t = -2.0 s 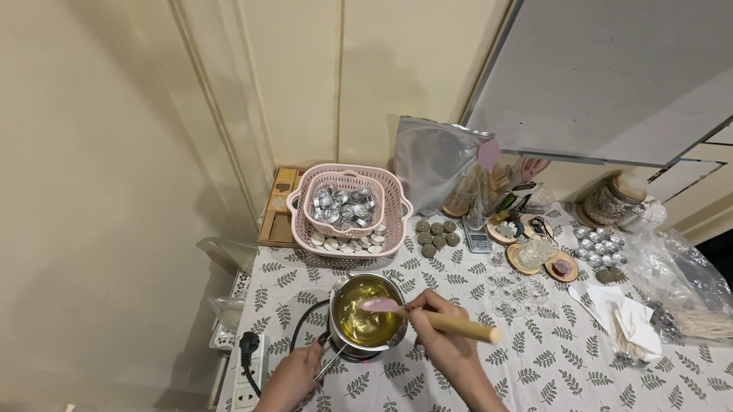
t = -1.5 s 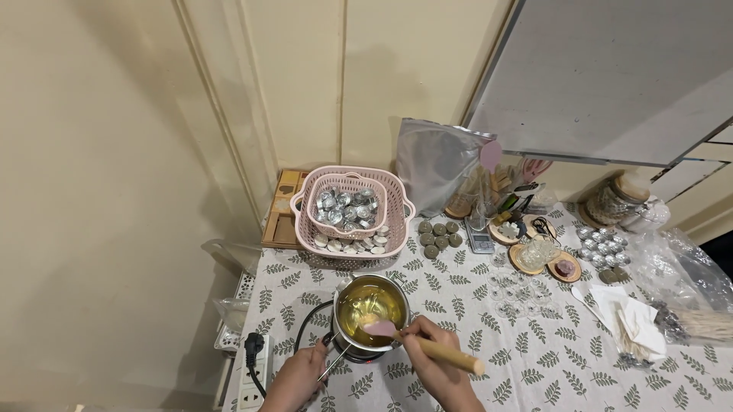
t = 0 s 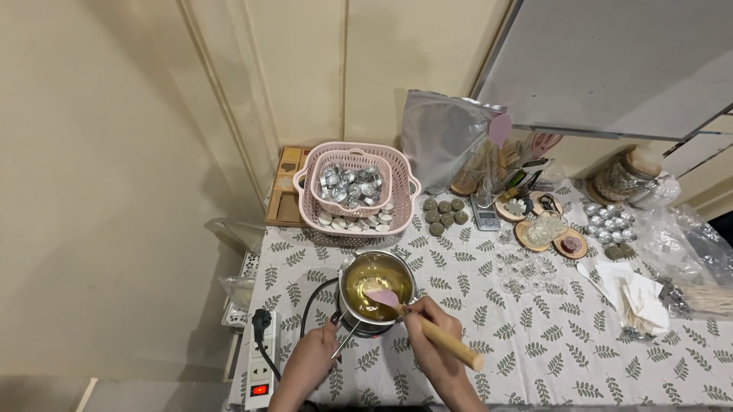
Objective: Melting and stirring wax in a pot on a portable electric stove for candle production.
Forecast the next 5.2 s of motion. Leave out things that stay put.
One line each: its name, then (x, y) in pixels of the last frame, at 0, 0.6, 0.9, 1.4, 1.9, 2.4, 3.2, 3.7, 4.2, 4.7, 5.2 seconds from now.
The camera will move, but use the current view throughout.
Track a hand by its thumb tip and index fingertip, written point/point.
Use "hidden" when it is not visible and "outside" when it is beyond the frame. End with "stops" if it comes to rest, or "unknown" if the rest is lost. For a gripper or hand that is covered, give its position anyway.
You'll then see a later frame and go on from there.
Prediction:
pink spatula with wooden handle: (424, 327) (437, 310) (427, 327) (442, 306) (429, 322) (441, 315) (433, 308) (433, 304) (443, 302) (437, 330) (436, 298)
right hand: (406, 309)/(407, 318) (426, 300)/(417, 302) (418, 316)/(411, 316) (429, 295)/(421, 306) (415, 313)/(409, 315) (427, 307)/(425, 314) (419, 302)/(421, 313) (417, 296)/(413, 302) (428, 295)/(424, 306) (421, 320)/(415, 319) (417, 290)/(413, 295)

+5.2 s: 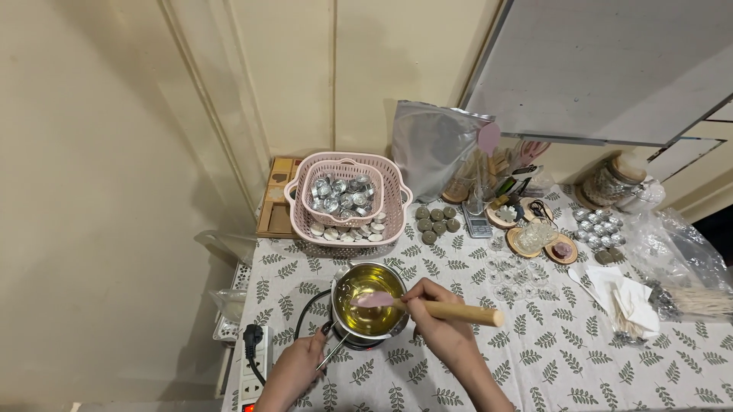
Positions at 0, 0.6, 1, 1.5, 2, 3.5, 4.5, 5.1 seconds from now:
pink spatula with wooden handle: (428, 308) (440, 307) (430, 308) (436, 307) (432, 315) (425, 317) (416, 288) (413, 292)
right hand: (409, 300)/(405, 305) (424, 301)/(420, 306) (411, 304)/(412, 309) (418, 302)/(416, 306) (414, 309)/(413, 314) (407, 310)/(407, 316) (403, 284)/(410, 293) (397, 290)/(400, 298)

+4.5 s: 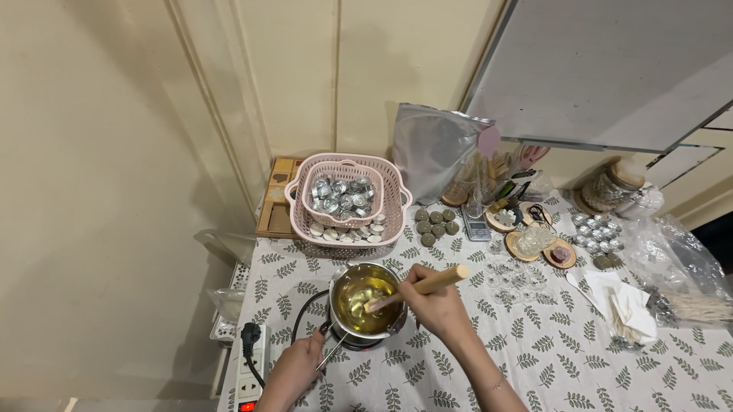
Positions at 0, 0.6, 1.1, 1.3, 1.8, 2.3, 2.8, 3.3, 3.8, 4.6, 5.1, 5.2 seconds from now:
pink spatula with wooden handle: (416, 288) (413, 292) (422, 314) (425, 311) (415, 314) (422, 315) (428, 315) (422, 311) (425, 318) (425, 328) (424, 323) (420, 324)
right hand: (403, 284)/(410, 294) (397, 290)/(400, 298) (408, 309)/(407, 313) (408, 305)/(408, 310) (396, 309)/(399, 315) (406, 310)/(405, 320) (410, 310)/(412, 318) (403, 305)/(405, 310) (404, 310)/(406, 315) (407, 320)/(407, 326) (405, 315)/(408, 323) (399, 317)/(403, 325)

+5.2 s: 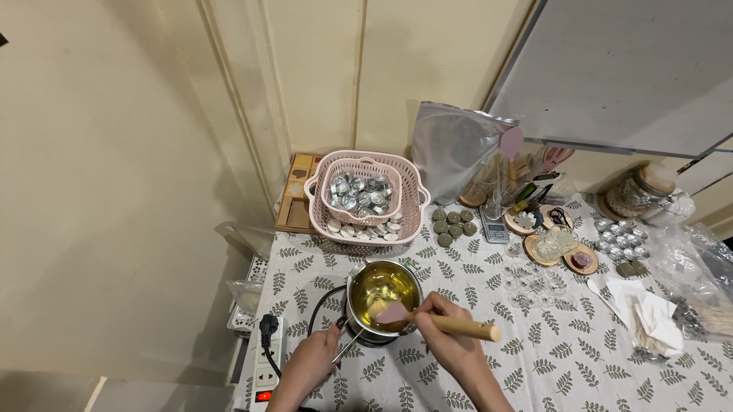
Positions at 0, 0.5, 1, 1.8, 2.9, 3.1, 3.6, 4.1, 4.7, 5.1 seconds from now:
pink spatula with wooden handle: (436, 323) (444, 311) (439, 313) (444, 310) (445, 316) (425, 311) (432, 312) (440, 303) (436, 308) (434, 301)
right hand: (416, 315)/(420, 323) (425, 305)/(427, 314) (422, 304)/(421, 313) (427, 304)/(428, 313) (426, 311)/(429, 320) (408, 306)/(413, 313) (415, 309)/(417, 318) (422, 300)/(430, 311) (418, 304)/(423, 314) (418, 297)/(424, 306)

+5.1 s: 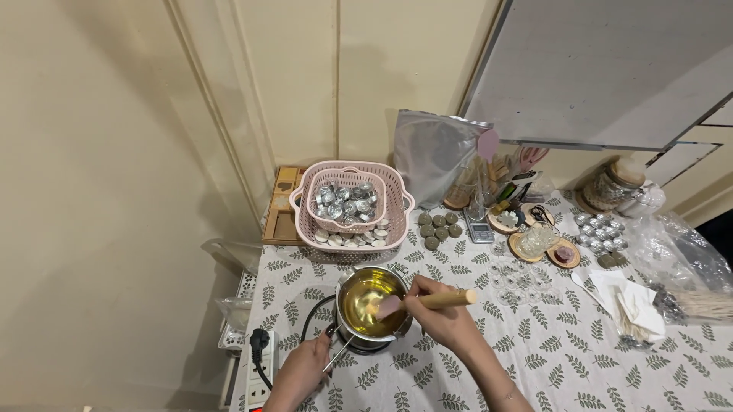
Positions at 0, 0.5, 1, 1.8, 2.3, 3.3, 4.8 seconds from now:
pink spatula with wooden handle: (424, 302) (423, 299) (417, 308) (423, 301) (420, 305) (431, 300) (446, 322)
right hand: (408, 299)/(414, 307) (409, 299)/(412, 311) (401, 302)/(402, 309) (407, 297)/(410, 307) (406, 296)/(406, 306) (417, 295)/(423, 307) (429, 315)/(425, 319)

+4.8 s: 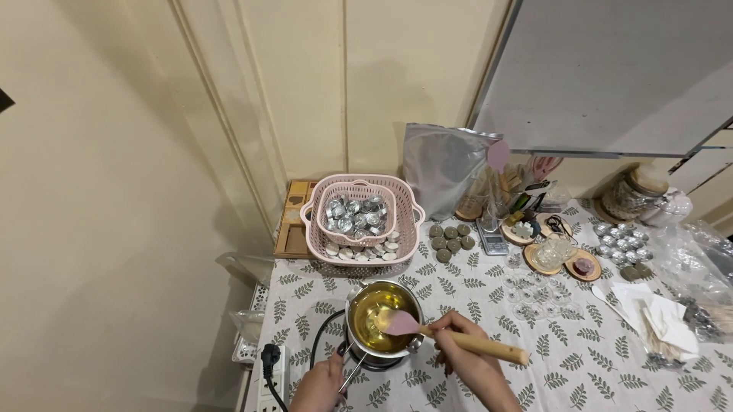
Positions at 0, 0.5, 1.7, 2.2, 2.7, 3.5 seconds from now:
pink spatula with wooden handle: (456, 339) (468, 337) (404, 276) (357, 281) (365, 269) (345, 310)
left hand: (337, 352)/(339, 387) (339, 354)/(343, 391) (372, 298)/(360, 267) (354, 278)/(340, 268) (365, 270)/(354, 260) (346, 315)/(336, 302)
right hand: (438, 331)/(434, 336) (452, 324)/(449, 331) (398, 288)/(396, 285) (419, 269)/(415, 255) (470, 202)/(466, 203) (462, 193)/(458, 196)

